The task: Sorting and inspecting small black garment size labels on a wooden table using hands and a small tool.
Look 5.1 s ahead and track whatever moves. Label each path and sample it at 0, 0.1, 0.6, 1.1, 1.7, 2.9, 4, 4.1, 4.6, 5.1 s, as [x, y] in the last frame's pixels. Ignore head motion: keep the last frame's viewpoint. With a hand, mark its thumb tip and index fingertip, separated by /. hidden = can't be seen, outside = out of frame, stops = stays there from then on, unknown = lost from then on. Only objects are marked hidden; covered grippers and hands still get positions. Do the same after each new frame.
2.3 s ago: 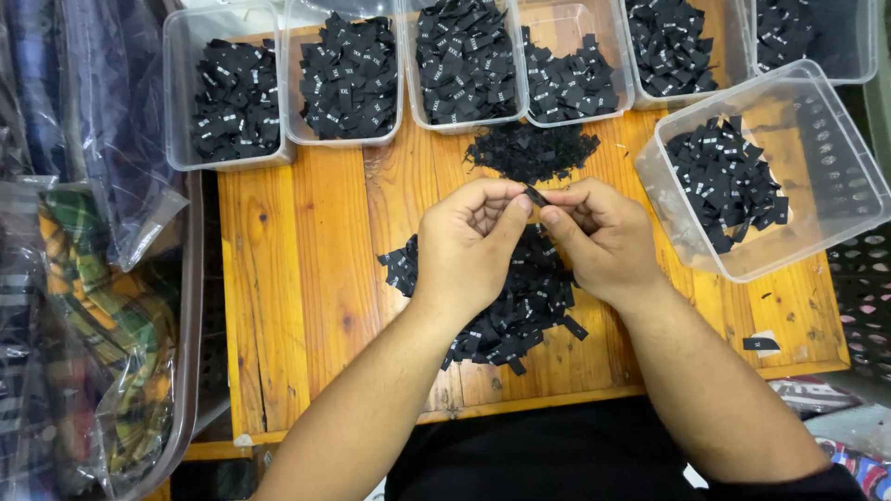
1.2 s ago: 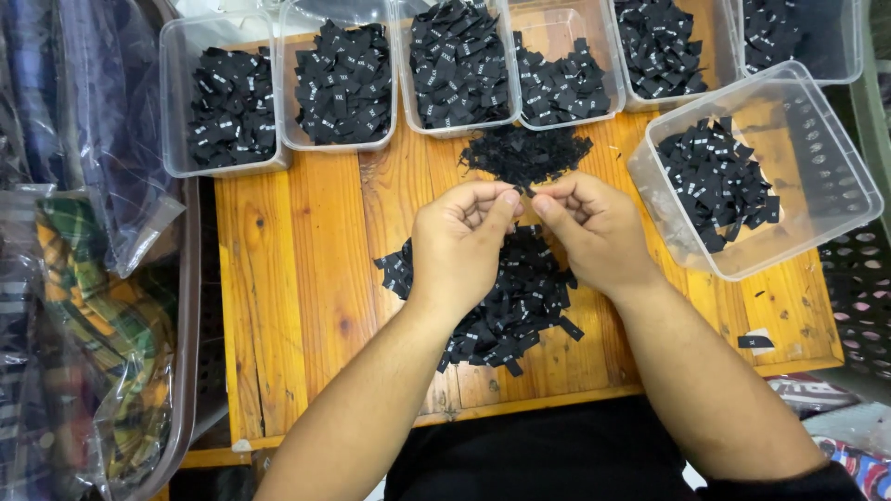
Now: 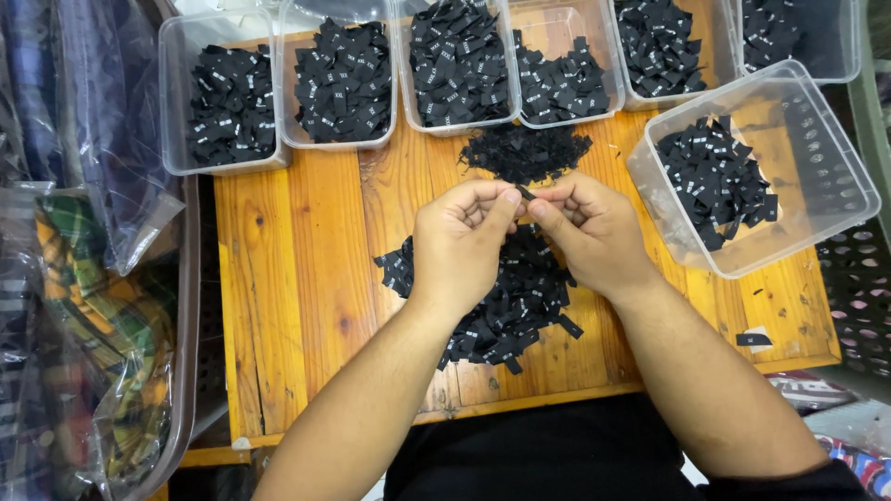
small metal thread snips: [530, 196] [534, 193] [533, 198] [533, 198] [531, 197] [547, 196] [560, 173] [555, 180] [534, 194] [533, 197]
black size label: [521, 189] [522, 188] [522, 191] [522, 189] [522, 188] [464, 164] [506, 185] [505, 184] [501, 177] [508, 181]
left hand: [513, 192]/[522, 190] [513, 191]/[521, 190] [516, 193]/[524, 188] [515, 195]/[522, 191] [512, 193]/[520, 188] [459, 167]/[460, 153] [504, 193]/[499, 184] [503, 188]/[498, 179] [496, 187]/[497, 166] [502, 183]/[505, 178]
right hand: [534, 201]/[529, 196] [543, 199]/[535, 190] [541, 204]/[535, 191] [541, 203]/[534, 194] [540, 206]/[533, 197] [541, 194]/[540, 184] [579, 179]/[558, 164] [568, 188]/[550, 169] [545, 205]/[529, 190] [542, 208]/[534, 192]

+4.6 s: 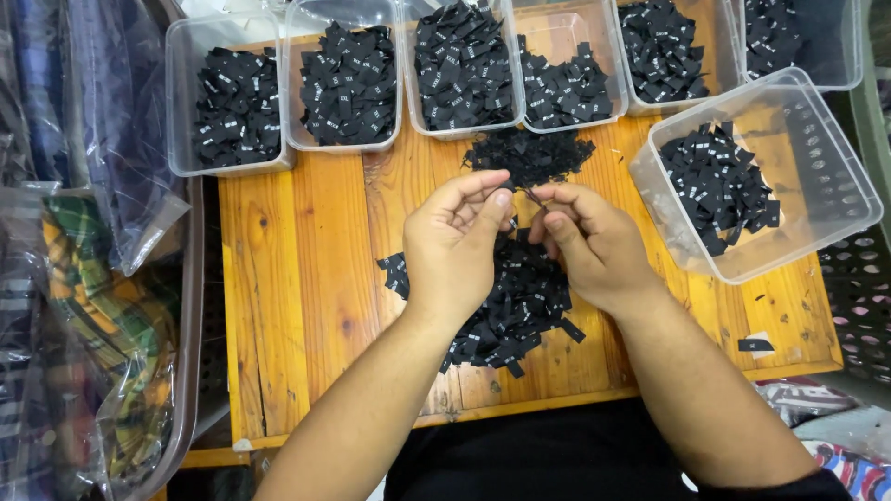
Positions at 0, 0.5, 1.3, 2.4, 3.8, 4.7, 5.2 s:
small metal thread snips: [539, 202] [538, 205] [539, 209] [534, 203] [546, 194] [634, 194] [587, 139]
black size label: [507, 185] [514, 190] [527, 199] [523, 195] [526, 191] [570, 205] [540, 134]
left hand: [502, 196]/[502, 175] [508, 191]/[510, 187] [525, 198]/[529, 191] [517, 197]/[521, 192] [516, 195]/[519, 186] [513, 219]/[539, 180] [511, 242]/[519, 225]
right hand: [550, 214]/[534, 198] [547, 216]/[538, 200] [548, 219]/[544, 205] [540, 212]/[537, 206] [557, 201]/[546, 187] [581, 200]/[588, 197] [544, 140]/[549, 139]

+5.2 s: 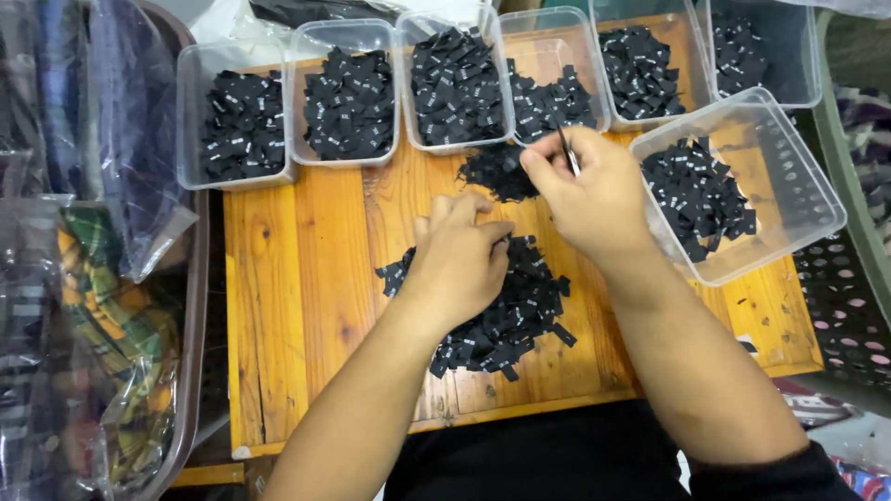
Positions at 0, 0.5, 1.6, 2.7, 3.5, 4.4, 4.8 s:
small metal thread snips: [569, 153] [524, 105] [558, 188] [515, 206] [515, 209] [511, 203] [512, 198]
left hand: [502, 249]/[510, 234] [498, 248]/[502, 247] [479, 186]/[490, 177] [488, 201]/[493, 190] [496, 202]/[502, 199] [493, 199]/[499, 197] [495, 196]/[501, 192]
right hand: [531, 154]/[535, 154] [498, 116]/[499, 115] [518, 204]/[520, 197] [523, 216]/[518, 196] [524, 219]/[519, 206] [521, 211]/[515, 202] [520, 205]/[514, 198]

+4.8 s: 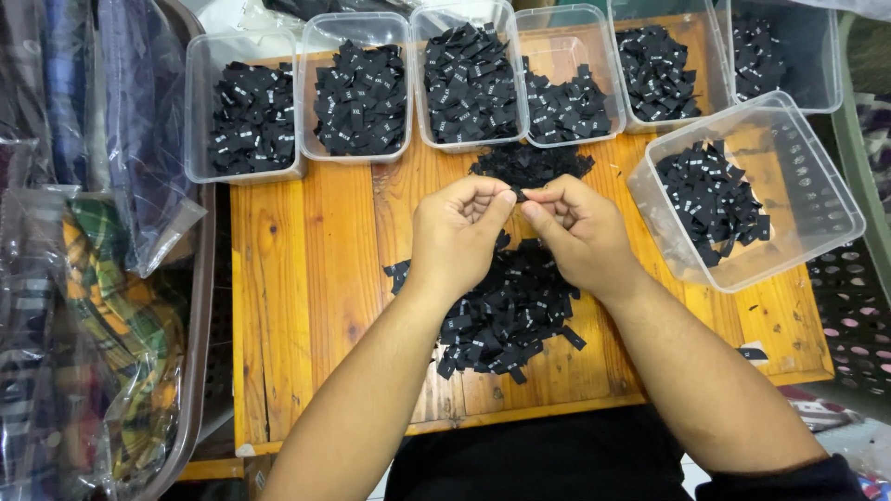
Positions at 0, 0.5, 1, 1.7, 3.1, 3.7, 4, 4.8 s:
small metal thread snips: [523, 196] [538, 185] [547, 178] [558, 200] [530, 191] [520, 202] stops
right hand: [531, 204]/[525, 197] [549, 192]/[537, 182] [553, 188]/[549, 171] [537, 196]/[534, 185] [540, 196]/[529, 184] [527, 213]/[521, 200] stops

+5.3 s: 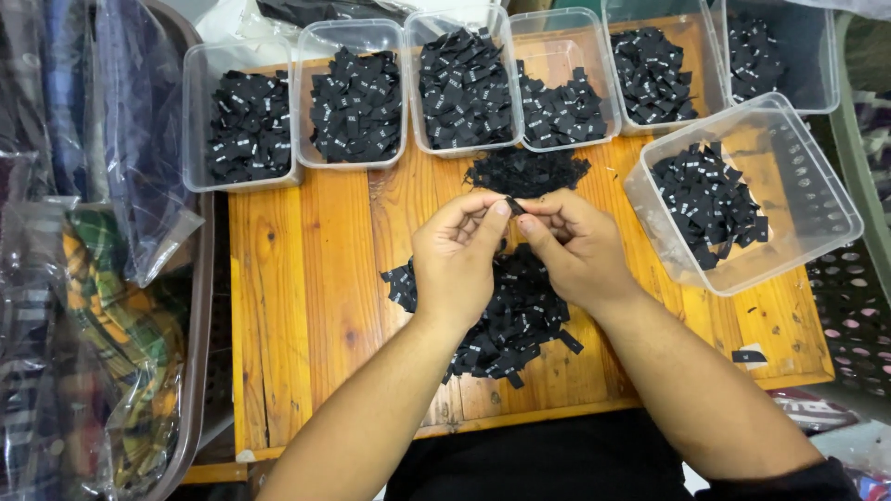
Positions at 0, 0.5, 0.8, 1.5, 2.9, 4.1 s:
small metal thread snips: [518, 209] [520, 209] [520, 208] [563, 190] [710, 185] [533, 197]
black size label: hidden hidden hidden hidden [496, 241] [495, 186]
left hand: [503, 205]/[504, 197] [511, 205]/[513, 196] [512, 209]/[514, 199] [508, 210]/[516, 191] [486, 243]/[485, 241] [489, 193]/[489, 176]
right hand: [522, 218]/[516, 205] [523, 218]/[518, 207] [525, 215]/[520, 206] [547, 200]/[535, 193] [697, 183]/[715, 127] [536, 205]/[531, 190]

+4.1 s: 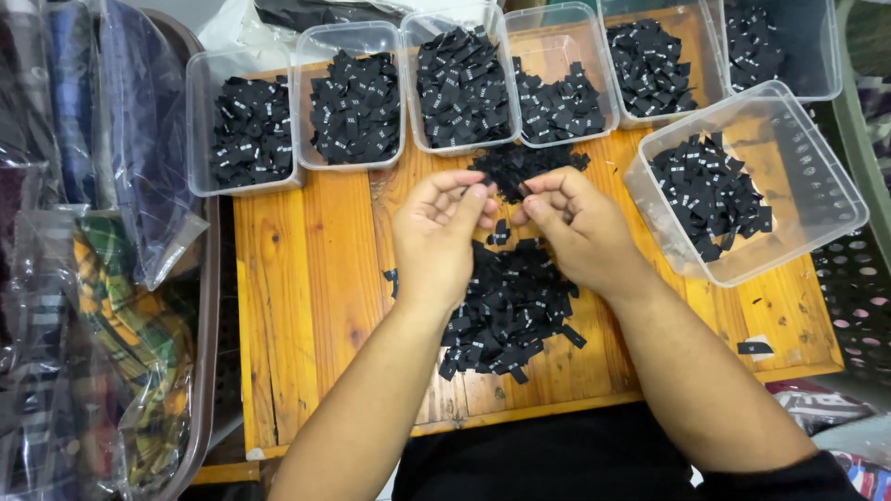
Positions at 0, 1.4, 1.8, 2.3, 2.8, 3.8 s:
small metal thread snips: [526, 192] [579, 185] [576, 187] [536, 198] [552, 210] [551, 205]
black size label: [487, 182] [531, 192] [526, 189] [514, 194] [521, 200] [523, 193]
left hand: [481, 189]/[481, 173] [523, 207]/[511, 163] [525, 199]/[527, 185] [512, 194]/[514, 187] [514, 202]/[519, 198] [513, 193]/[521, 193]
right hand: [530, 200]/[524, 186] [542, 185]/[541, 183] [536, 187]/[537, 184] [538, 195]/[520, 190] stops

